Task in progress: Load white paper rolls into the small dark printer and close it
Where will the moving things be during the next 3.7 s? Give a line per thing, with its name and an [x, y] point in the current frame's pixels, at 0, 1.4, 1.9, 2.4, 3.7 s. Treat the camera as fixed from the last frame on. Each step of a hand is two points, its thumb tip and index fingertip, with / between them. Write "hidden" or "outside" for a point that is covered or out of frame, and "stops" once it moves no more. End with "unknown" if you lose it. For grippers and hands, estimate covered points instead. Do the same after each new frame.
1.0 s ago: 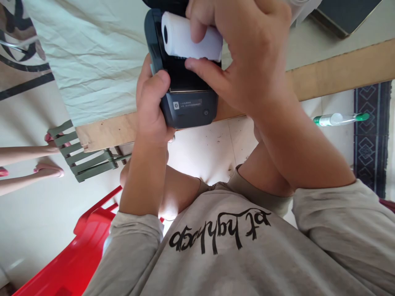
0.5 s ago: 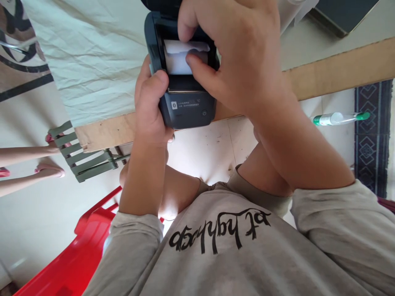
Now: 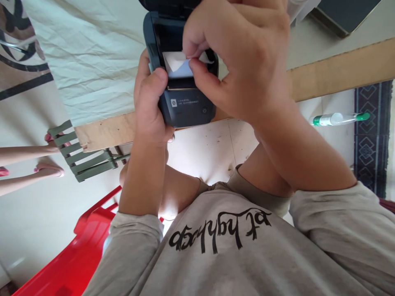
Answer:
white paper roll: [184, 65] [187, 75] [188, 77] [196, 103] [192, 104]
right hand: [198, 53]/[188, 51] [200, 92]/[200, 40] [214, 49]/[209, 4] [202, 73]/[197, 11] [201, 73]/[193, 13]

